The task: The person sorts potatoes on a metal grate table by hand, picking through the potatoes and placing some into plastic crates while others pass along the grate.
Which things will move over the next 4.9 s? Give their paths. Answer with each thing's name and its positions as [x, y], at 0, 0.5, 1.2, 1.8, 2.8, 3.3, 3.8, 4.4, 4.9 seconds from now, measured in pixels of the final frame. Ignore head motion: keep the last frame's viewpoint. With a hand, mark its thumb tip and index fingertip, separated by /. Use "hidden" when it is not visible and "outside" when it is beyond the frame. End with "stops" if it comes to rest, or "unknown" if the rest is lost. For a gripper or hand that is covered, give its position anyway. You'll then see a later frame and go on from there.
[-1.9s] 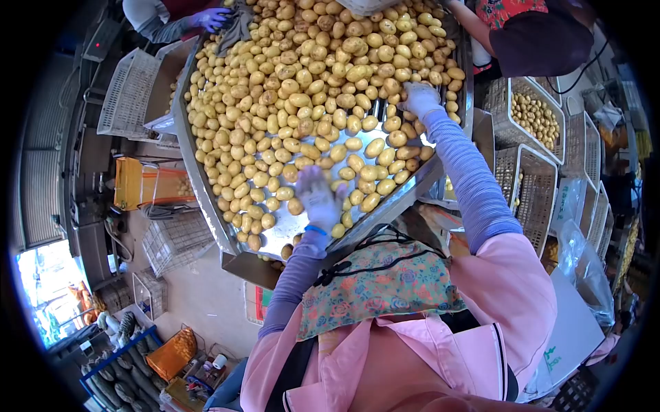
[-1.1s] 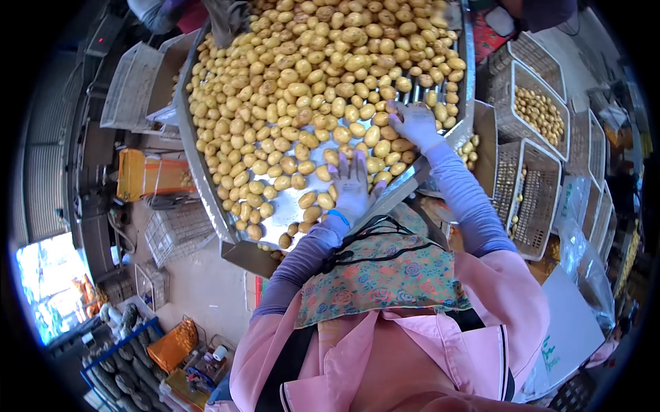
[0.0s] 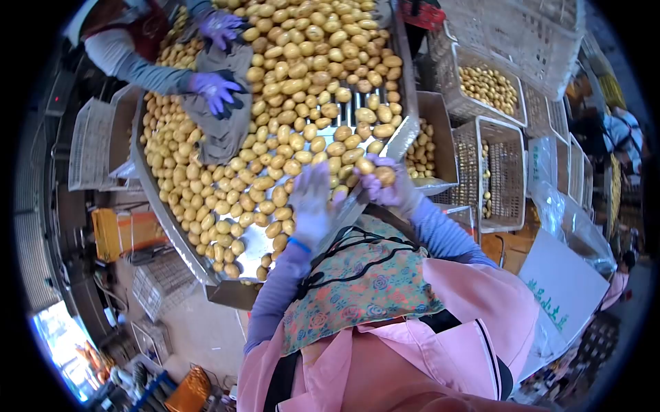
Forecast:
left hand: [357, 188]/[343, 157] [300, 195]/[280, 178] [258, 237]/[249, 218] [269, 252]/[247, 236] [270, 179]/[264, 162] [334, 176]/[327, 149] [242, 214]/[220, 208] [272, 190]/[240, 187] [270, 178]/[244, 168]
right hand: [373, 165]/[362, 162] [396, 126]/[397, 105] [323, 150]/[321, 147] [314, 219]/[294, 206] [324, 200]/[311, 179] [362, 176]/[357, 156] [417, 120]/[425, 98] [307, 144]/[303, 137] [394, 175]/[387, 164]

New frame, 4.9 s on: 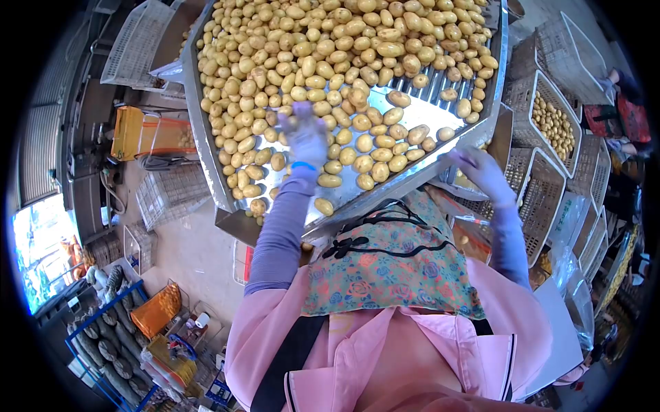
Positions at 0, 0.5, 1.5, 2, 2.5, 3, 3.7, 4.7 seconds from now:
left hand: [327, 122]/[302, 104] [316, 184]/[297, 160] [304, 177]/[285, 158] [308, 159]/[296, 136] [361, 148]/[345, 122] [322, 170]/[307, 148] [351, 184]/[352, 160] [380, 170]/[378, 142]
right hand: [458, 166]/[454, 153] [382, 134]/[380, 124] [357, 191]/[350, 177] [388, 147]/[385, 129] [463, 133]/[472, 109] [358, 181]/[348, 166] [428, 115]/[433, 97] [452, 116]/[451, 106]

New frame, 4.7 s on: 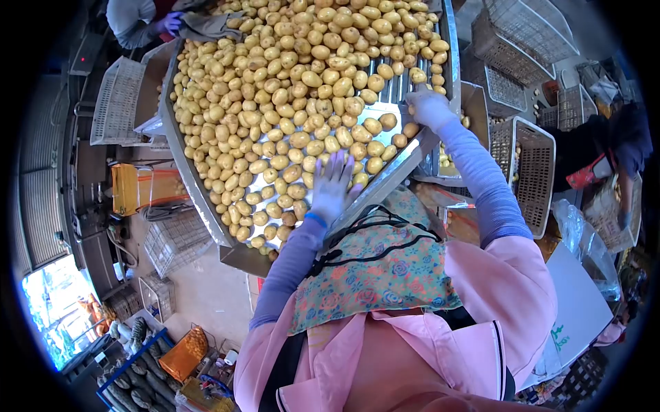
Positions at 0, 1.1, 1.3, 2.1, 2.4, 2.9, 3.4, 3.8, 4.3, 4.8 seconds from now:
white plastic crate: [528, 31] [528, 31] [528, 31] [528, 31] [529, 16] [533, 20] [528, 26] [503, 69] [528, 75] [524, 90]
left hand: [355, 181]/[347, 154] [354, 194]/[340, 168] [349, 195]/[333, 169] [480, 58]/[477, 49] [472, 59]/[462, 56] [475, 56]/[464, 54] stops
right hand: [414, 110]/[411, 101] [397, 127]/[399, 97] [358, 179]/[350, 151] [517, 30]/[522, 21] [511, 10]/outside [523, 19]/[528, 22] [550, 50]/[555, 51] [550, 112]/[548, 113] [550, 124]/[548, 123] [506, 87]/[510, 90]

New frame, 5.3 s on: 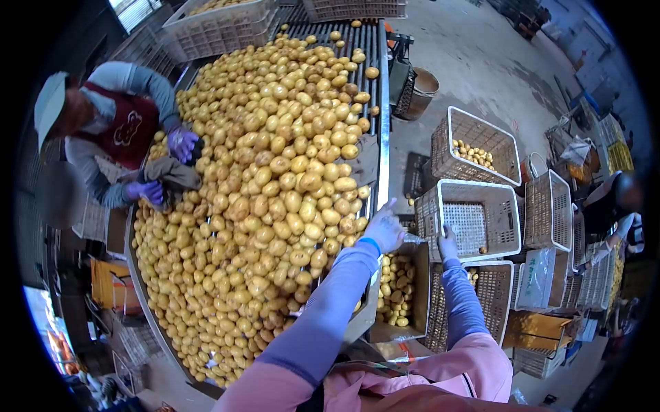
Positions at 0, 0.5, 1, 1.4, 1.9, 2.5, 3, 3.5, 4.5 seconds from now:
white plastic crate: [470, 219] [460, 245] stops
yellow potato: hidden hidden hidden hidden hidden hidden [267, 357] [312, 368] hidden
left hand: [401, 237]/[388, 237] [303, 344]/[300, 325] [224, 382]/[206, 373] [260, 393]/[250, 378] [226, 382]/[211, 372] [243, 388]/[227, 375] [239, 371]/[222, 357] [237, 383]/[223, 372] [242, 385]/[229, 372]
right hand: [440, 239]/[444, 229] [323, 288]/[331, 255] [261, 368]/[255, 348] [226, 324]/[223, 318] [298, 340]/[298, 328] [265, 386]/[254, 375] [281, 369]/[275, 363] [303, 371]/[305, 360] [272, 371]/[261, 359]

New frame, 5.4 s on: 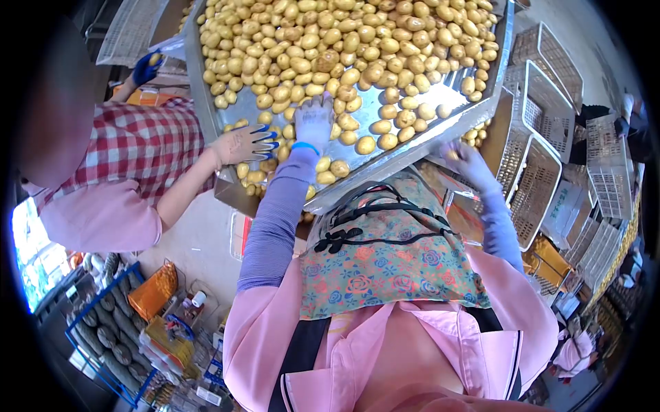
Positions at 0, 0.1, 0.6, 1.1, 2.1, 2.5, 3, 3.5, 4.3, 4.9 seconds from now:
yellow potato: hidden hidden hidden hidden [421, 122] [563, 112] hidden hidden hidden hidden
left hand: [335, 112]/[329, 95] [337, 106]/[330, 93] [340, 130]/[338, 114] [348, 170]/[349, 147] [335, 161]/[321, 137] [350, 120]/[328, 101] [330, 160]/[315, 141] [351, 118]/[346, 99] [315, 167]/[312, 142] [301, 187]/[295, 168]
right hand: [432, 145]/[433, 138] [456, 176]/[453, 171] [403, 94]/[401, 85] [444, 176]/[439, 167] [412, 129]/[415, 110] [488, 110]/[496, 95] [349, 146]/[343, 129] [387, 106]/[383, 97] [564, 122]/[573, 120] [367, 154]/[347, 128]

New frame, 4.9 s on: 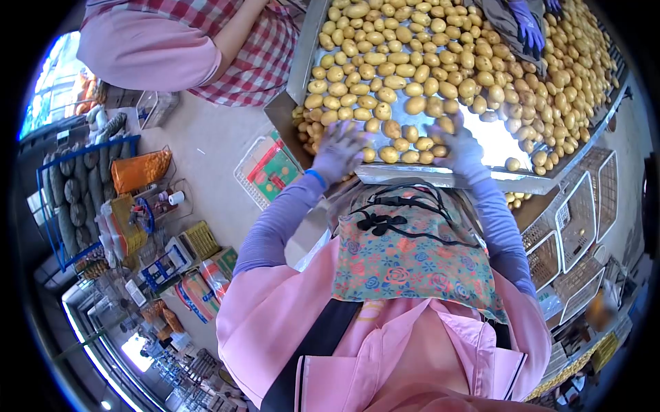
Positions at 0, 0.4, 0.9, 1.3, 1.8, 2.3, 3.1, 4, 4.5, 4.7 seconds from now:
white cardboard box with plastic liner: hidden hidden hidden hidden [327, 290] [329, 288] [319, 270] [301, 173] [303, 152] [304, 139]
left hand: [363, 150]/[369, 130] [396, 115]/[390, 92] [393, 104]/[385, 84] [358, 159]/[354, 139] [346, 262]/[345, 264] [336, 269]/[337, 274] [336, 256]/[336, 256] [318, 136]/[318, 137] [293, 179]/[286, 181] [296, 174]/[292, 177]
right hand: [436, 158]/[434, 126] [400, 146]/[398, 136] [417, 121]/[413, 100] [433, 158]/[444, 115] [365, 151]/[346, 126] [336, 150]/[335, 140] [336, 149]/[332, 142] [352, 152]/[343, 142] [415, 151]/[409, 135] [420, 155]/[417, 139]

